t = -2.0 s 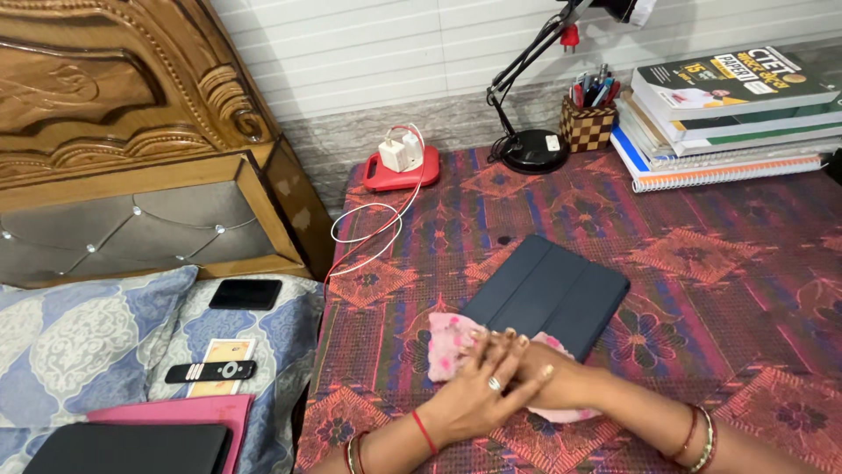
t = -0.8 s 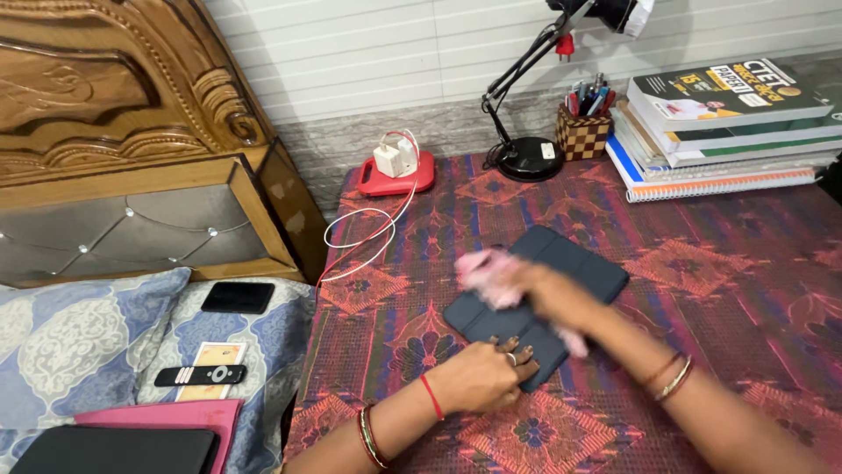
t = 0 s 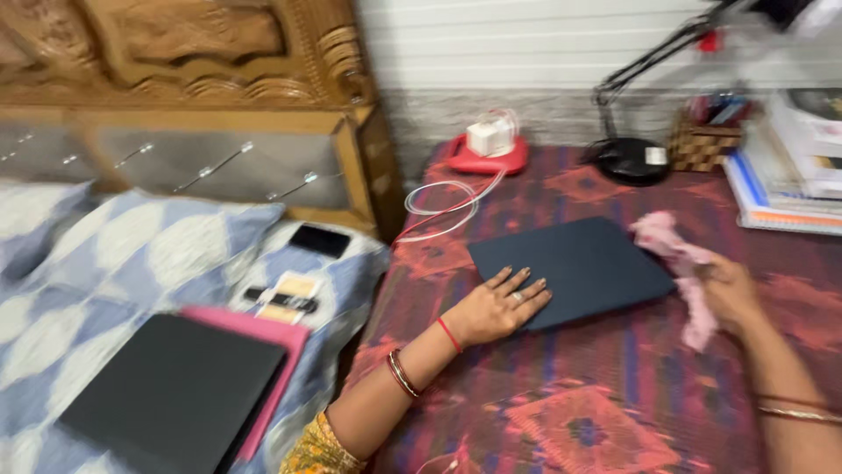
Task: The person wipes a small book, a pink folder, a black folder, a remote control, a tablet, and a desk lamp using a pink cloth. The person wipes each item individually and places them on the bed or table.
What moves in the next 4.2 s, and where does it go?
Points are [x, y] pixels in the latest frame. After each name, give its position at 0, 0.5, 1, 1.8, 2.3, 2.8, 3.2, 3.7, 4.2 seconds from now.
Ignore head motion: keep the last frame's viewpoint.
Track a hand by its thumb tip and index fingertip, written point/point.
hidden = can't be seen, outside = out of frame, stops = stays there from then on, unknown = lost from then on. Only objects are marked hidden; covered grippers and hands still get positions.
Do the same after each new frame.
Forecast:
dark blue tablet: [572, 271] [236, 308] [219, 355] stops
pink cloth: [679, 263] [669, 258] [660, 252] [652, 247] [669, 249] [612, 258] [567, 255] [565, 265] [589, 294]
black desk lamp: [651, 63] [651, 63] [651, 63] [651, 63] [695, 31] [671, 143] [637, 159] [629, 152] [628, 148]
left hand: [522, 313]/[546, 292] [275, 342]/[272, 314] [267, 354]/[260, 338] [615, 159]/[589, 143] [606, 119]/[603, 129] [534, 217]/[536, 237] [529, 235]/[534, 243] stops

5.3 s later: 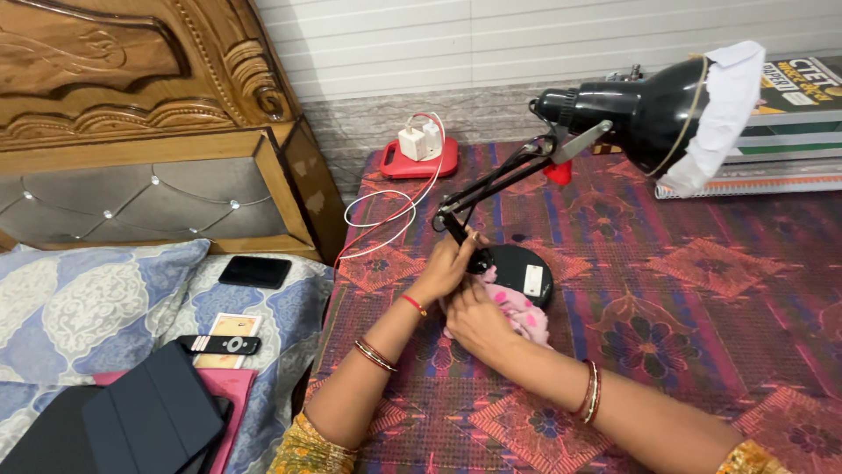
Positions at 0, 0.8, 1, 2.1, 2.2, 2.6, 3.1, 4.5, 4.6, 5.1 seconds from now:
pink cloth: [516, 313] [543, 262] [541, 330] [493, 244] [505, 213] [467, 212] [501, 252] [600, 173] [594, 173] [669, 189]
black desk lamp: [542, 151] [537, 141] [540, 144] [527, 143] [532, 144] [541, 141] [547, 136] [566, 128] stops
left hand: [473, 234]/[480, 242] [471, 226]/[477, 241] [472, 232]/[477, 237] [442, 197]/[455, 186] [444, 200]/[456, 189] [439, 203]/[442, 188] [467, 209]/[446, 178] [580, 146]/[541, 60] [581, 144]/[551, 64] [574, 141]/[555, 71]
right hand: [458, 319]/[458, 294] [535, 281]/[542, 256] [539, 296]/[542, 286] [494, 223]/[494, 225] [521, 183]/[509, 199] [482, 186]/[480, 207] [499, 230]/[503, 221] [635, 155]/[622, 133] [662, 138]/[644, 127] [592, 182]/[663, 124]

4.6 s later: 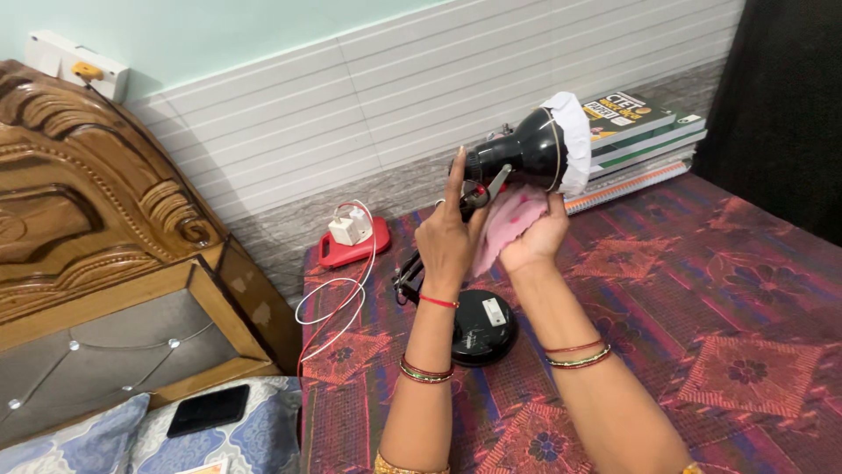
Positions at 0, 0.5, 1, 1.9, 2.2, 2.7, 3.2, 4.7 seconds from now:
pink cloth: [510, 221] [562, 221] [562, 150] [535, 254] [513, 236] [504, 218] [506, 224] [519, 277]
left hand: [493, 203]/[453, 152] [488, 201]/[457, 155] [489, 208]/[447, 163] [485, 202]/[438, 158] [484, 206]/[437, 157] [476, 207]/[434, 155] [477, 206]/[449, 174] [478, 207]/[453, 175]
right hand: [549, 184]/[534, 180] [510, 231]/[543, 180] [470, 137]/[488, 146] [529, 238]/[522, 254] [604, 211]/[564, 205] [579, 158]/[541, 142] [502, 165]/[498, 167] [517, 255]/[511, 232]

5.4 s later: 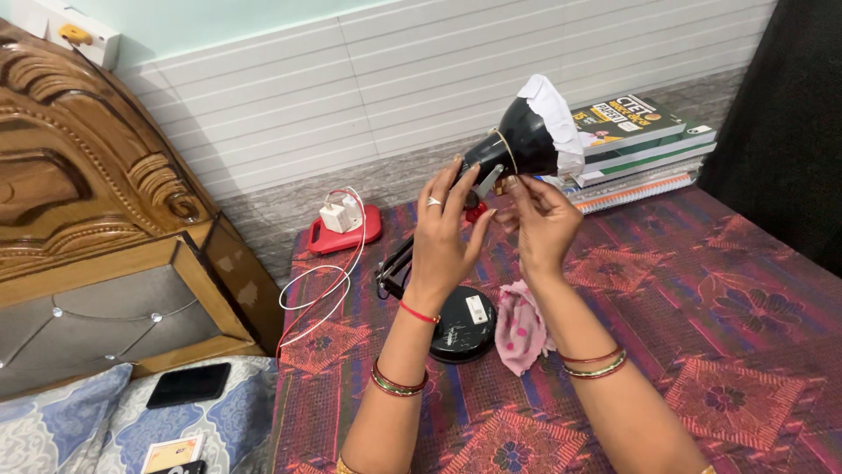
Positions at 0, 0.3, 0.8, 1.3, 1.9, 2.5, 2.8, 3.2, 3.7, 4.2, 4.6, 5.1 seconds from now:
black desk lamp: [474, 195] [476, 193] [487, 192] [495, 185] [495, 185] [495, 185] [495, 185] [495, 185] [495, 188] [494, 188] [499, 192] [491, 190]
thin rubber band: [508, 151] [508, 152] [520, 164] [551, 168] [534, 158] [564, 140] [578, 143] [603, 133] [588, 137] [589, 146] [630, 151] [648, 145]
left hand: [491, 213]/[474, 165] [486, 208]/[475, 167] [514, 185]/[493, 149] [512, 135]/[507, 127] [493, 122]/[479, 133] [542, 89]/[520, 89] [553, 99]/[545, 94] [560, 83]/[529, 94] [590, 96]/[539, 69] [588, 101]/[525, 90] [597, 109]/[533, 103] [590, 109]/[545, 100]
right hand: [513, 181]/[514, 176] [510, 194]/[515, 192] [516, 210]/[525, 201] [515, 217]/[532, 225] [503, 221]/[531, 223] [515, 221]/[532, 225] [520, 217]/[538, 219] [527, 213]/[544, 222] [512, 226]/[528, 228] [541, 208]/[551, 209] [575, 222]/[583, 234] [565, 222]/[551, 207]

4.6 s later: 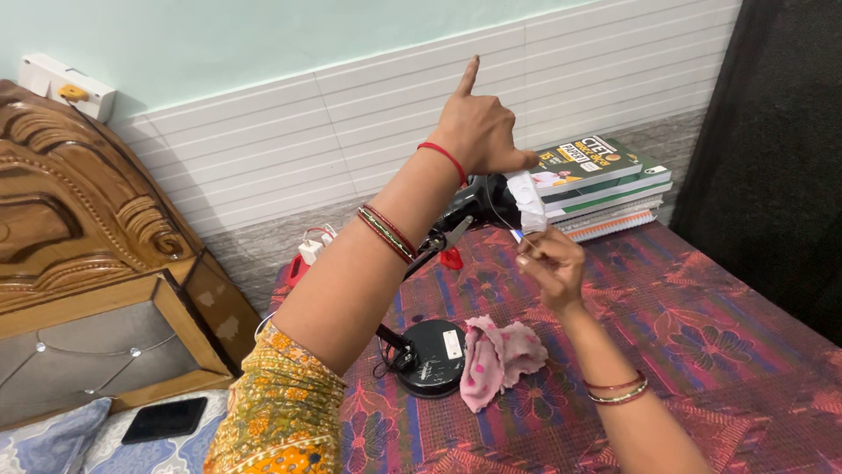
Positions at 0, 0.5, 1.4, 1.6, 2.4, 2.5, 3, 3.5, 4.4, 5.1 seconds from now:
black desk lamp: [445, 232] [435, 231] [433, 234] [432, 235] [448, 233] [450, 233] [463, 225] [455, 226] [454, 230] [458, 232]
thin rubber band: [495, 208] [503, 203] [502, 200] [499, 200] [522, 183] [525, 184] [537, 187] [518, 194] [535, 189] [541, 193]
left hand: [533, 158]/[480, 151] [526, 158]/[488, 150] [539, 160]/[485, 157] [539, 155]/[479, 164] [535, 121]/[515, 135] [540, 124]/[519, 136] [533, 138]/[504, 145] [518, 145]/[495, 150] [519, 153]/[514, 157] [535, 149]/[524, 151]
right hand: [522, 259]/[531, 270] [511, 259]/[500, 245] [493, 262]/[488, 202] [492, 256]/[489, 189] [519, 214]/[512, 180] [526, 212]/[516, 190] [540, 230]/[535, 228] [522, 246]/[516, 238] [533, 257]/[524, 242] [555, 257]/[550, 245]

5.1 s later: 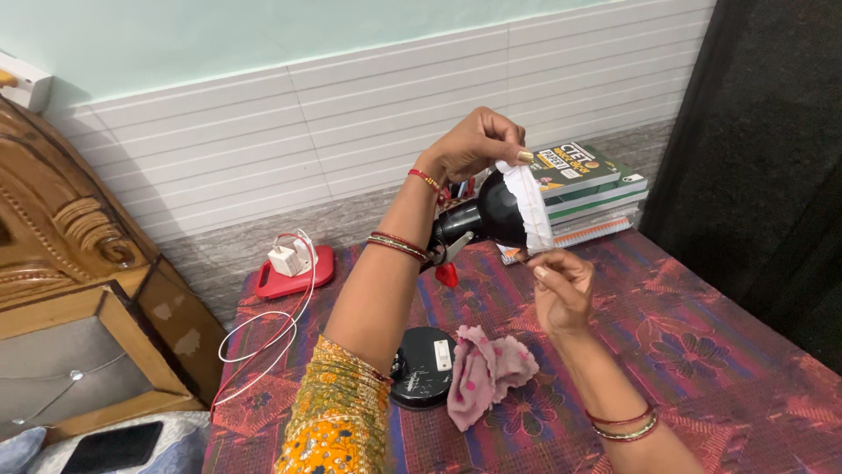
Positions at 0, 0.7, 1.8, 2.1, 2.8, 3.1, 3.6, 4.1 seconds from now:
black desk lamp: [443, 248] [444, 250] [436, 250] [436, 249] [393, 268] [369, 290] [397, 280] [386, 270]
thin rubber band: [529, 204] [512, 223] [484, 207] [481, 212] [481, 212] [446, 229] [392, 256] [426, 220]
left hand: [524, 158]/[512, 160] [528, 162]/[513, 164] [528, 143]/[501, 160] [529, 154]/[489, 173] [373, 284]/[370, 255] [341, 267]/[343, 235] [378, 290]/[375, 284] [386, 250]/[388, 238]
right hand: [542, 272]/[538, 260] [491, 294]/[489, 284] [478, 289]/[473, 254] [505, 308]/[500, 285] [498, 227]/[494, 191] [479, 240]/[461, 233] [464, 207]/[450, 216] [435, 196]/[431, 195]

